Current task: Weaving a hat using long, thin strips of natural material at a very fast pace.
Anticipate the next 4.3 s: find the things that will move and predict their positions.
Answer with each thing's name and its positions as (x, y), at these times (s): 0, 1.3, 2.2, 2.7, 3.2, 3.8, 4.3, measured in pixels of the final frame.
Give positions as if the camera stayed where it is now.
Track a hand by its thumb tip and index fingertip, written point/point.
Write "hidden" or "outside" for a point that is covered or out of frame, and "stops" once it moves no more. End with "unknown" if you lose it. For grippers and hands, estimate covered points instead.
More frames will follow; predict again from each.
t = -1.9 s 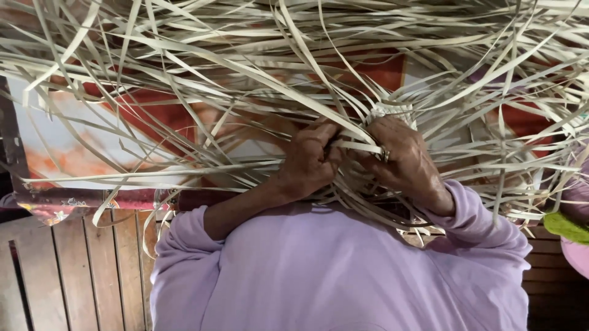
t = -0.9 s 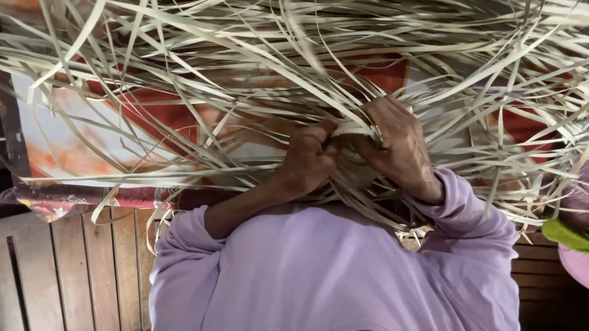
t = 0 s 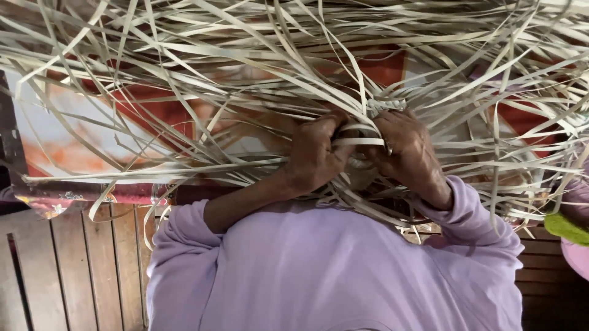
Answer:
partly woven straw hat with loose strands: (370, 140) (383, 132) (374, 129) (371, 130) (365, 126) (366, 121) (364, 130)
left hand: (356, 132)/(352, 121) (349, 110)/(357, 112) (307, 15)/(320, 7) outside (355, 71)/(363, 66) (326, 32)/outside (324, 32)/outside
right hand: (362, 146)/(370, 140) (350, 144)/(360, 121) (354, 142)/(359, 122) (364, 149)/(363, 123) (369, 95)/(361, 86) (390, 93)/(409, 76) (363, 121)/(366, 100)

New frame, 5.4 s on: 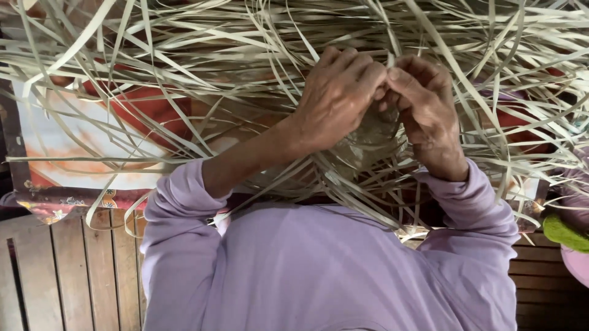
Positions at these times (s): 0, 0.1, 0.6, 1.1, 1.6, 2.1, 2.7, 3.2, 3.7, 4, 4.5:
partly woven straw hat with loose strands: (365, 133) (365, 133) (359, 133) (358, 132) (354, 136) (372, 135) stops
long thin pale straw strip: hidden hidden hidden (414, 147) (440, 197) (370, 198) (394, 252) (357, 272) (343, 273) (346, 242) (312, 266)
left hand: (374, 80)/(377, 77) (377, 78)/(377, 80) (411, 148)/(410, 149) (403, 145)/(400, 146) (384, 279)/(364, 269) (371, 89)/(396, 108) (345, 152)/(349, 160) (357, 106)/(371, 119) (331, 160)/(338, 159) (349, 151)/(367, 136) (290, 140)/(318, 143)
right hand: (392, 73)/(386, 78) (405, 63)/(401, 70) (385, 131)/(375, 115) (400, 96)/(397, 91) (392, 93)/(390, 97) (353, 157)/(349, 162) (413, 121)/(401, 129) (325, 188)/(322, 183) (403, 114)/(384, 114) (344, 168)/(330, 172) (392, 125)/(376, 131)

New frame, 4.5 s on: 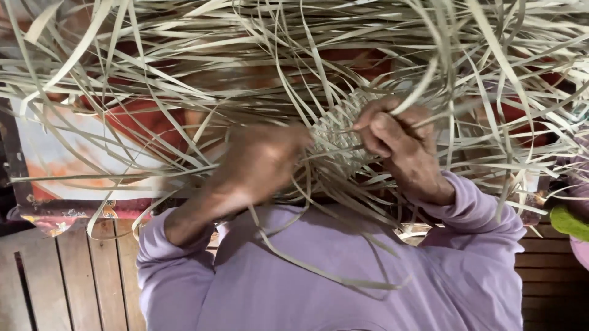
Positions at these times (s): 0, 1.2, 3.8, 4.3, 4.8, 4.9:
long thin pale straw strip: (308, 268) (308, 291) (364, 124) (376, 109) (351, 82) (351, 126)
left hand: (283, 142)/(311, 144) (304, 100)/(284, 52) (337, 132)/(332, 145) (307, 140)/(316, 144) (311, 128)/(293, 36) (326, 211)/(311, 69)
right hand: (382, 122)/(367, 129) (378, 106)/(354, 114) (424, 114)/(411, 106) unknown

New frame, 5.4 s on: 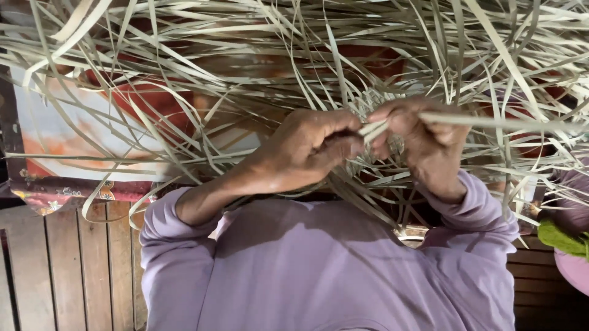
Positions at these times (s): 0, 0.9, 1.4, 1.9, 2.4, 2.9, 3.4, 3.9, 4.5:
partly woven straw hat with loose strands: (368, 131) (368, 131) (368, 131) (368, 131) (368, 131) (357, 133) (356, 137) (363, 136) (363, 135)
long thin pale straw strip: (377, 127) (388, 73) (379, 52) (378, 75) (380, 87) (351, 68) (303, 93) hidden hidden
left hand: (358, 142)/(357, 148) (335, 109)/(342, 121) (329, 100)/(334, 112) (346, 116)/(347, 126) (339, 95)/(342, 96) (338, 99)/(344, 88) (245, 51)/(251, 63) (338, 111)/(307, 104) (339, 106)/(326, 113)
right hand: (403, 115)/(393, 114) (500, 37)/(491, 37) (473, 34)/(435, 30) (413, 51)/(413, 67) (401, 93)/(412, 83) (353, 101)/(357, 98) (362, 105)/(347, 112) (365, 103)/(360, 105) (368, 92)/(367, 95)

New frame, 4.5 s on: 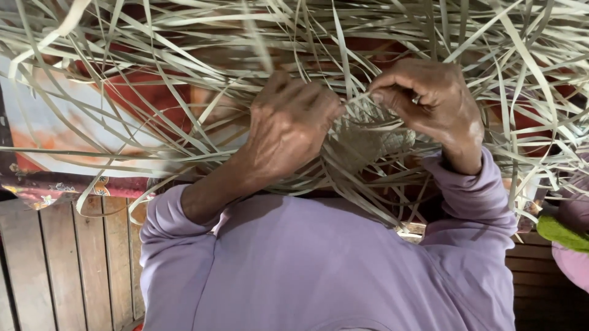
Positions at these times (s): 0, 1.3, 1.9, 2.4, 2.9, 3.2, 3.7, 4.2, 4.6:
left hand: (342, 103)/(329, 110) (342, 102)/(324, 126) (341, 101)/(331, 127) (345, 94)/(300, 47) (344, 89)/(342, 89) (302, 77)/(308, 82) (256, 79)/(228, 46) (355, 104)/(316, 119) (348, 93)/(328, 121)
right hand: (372, 88)/(371, 91) (447, 39)/(436, 50) (354, 86)/(364, 83) (364, 77)/(370, 81) (362, 105)/(364, 95) (369, 109)/(367, 105) (370, 94)/(367, 97) (370, 81)/(369, 86) (389, 58)/(403, 59)

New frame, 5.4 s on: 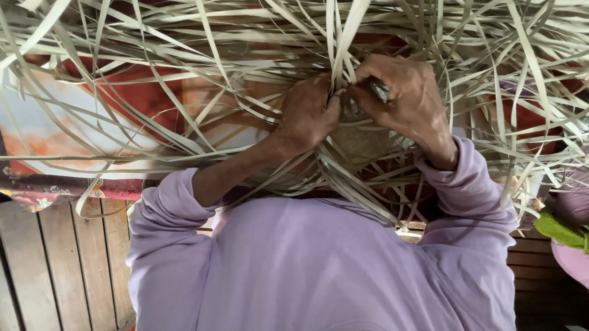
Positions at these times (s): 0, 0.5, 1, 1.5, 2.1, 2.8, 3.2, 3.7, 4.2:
left hand: (341, 88)/(343, 97) (343, 84)/(330, 117) (351, 90)/(348, 106) (353, 88)/(340, 111) (363, 98)/(366, 85) (358, 101)/(357, 112) (354, 94)/(328, 96) (361, 106)/(342, 93) (341, 105)/(340, 110)
right hand: (357, 81)/(358, 84) (355, 104)/(357, 106) (371, 107)/(376, 105) (373, 101)/(372, 104) (375, 80)/(372, 66) (364, 82)/(363, 69) (365, 84)/(371, 80) (366, 85)/(373, 83) (381, 99)/(382, 97)

